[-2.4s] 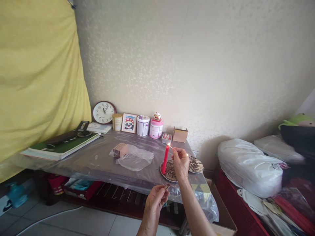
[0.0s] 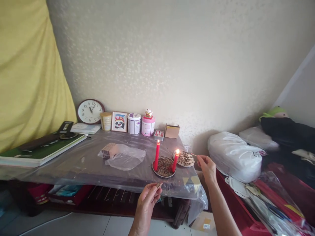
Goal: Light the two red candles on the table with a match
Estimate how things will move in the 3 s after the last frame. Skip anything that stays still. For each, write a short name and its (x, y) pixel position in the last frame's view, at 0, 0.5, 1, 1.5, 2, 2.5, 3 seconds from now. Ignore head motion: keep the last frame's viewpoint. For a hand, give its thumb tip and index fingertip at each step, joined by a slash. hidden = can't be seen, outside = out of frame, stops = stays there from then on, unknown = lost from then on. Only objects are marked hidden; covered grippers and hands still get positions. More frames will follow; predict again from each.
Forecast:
wooden matchstick: (194, 155) (186, 154) hidden hidden hidden hidden hidden
small brown matchbox: (159, 186) (161, 188) (162, 190) (164, 198) (165, 202) stops
left hand: (156, 185)/(158, 185) (157, 185)/(159, 185) (158, 189)/(160, 189) (166, 200)/(164, 196) (168, 206)/(165, 199) (165, 206)/(163, 198) (165, 207)/(165, 199)
right hand: (197, 155)/(198, 157) (187, 156)/(187, 156) (190, 166)/(188, 170) (171, 197)/(168, 197) (168, 203)/(166, 199) (167, 206)/(165, 202) (166, 208)/(164, 203)

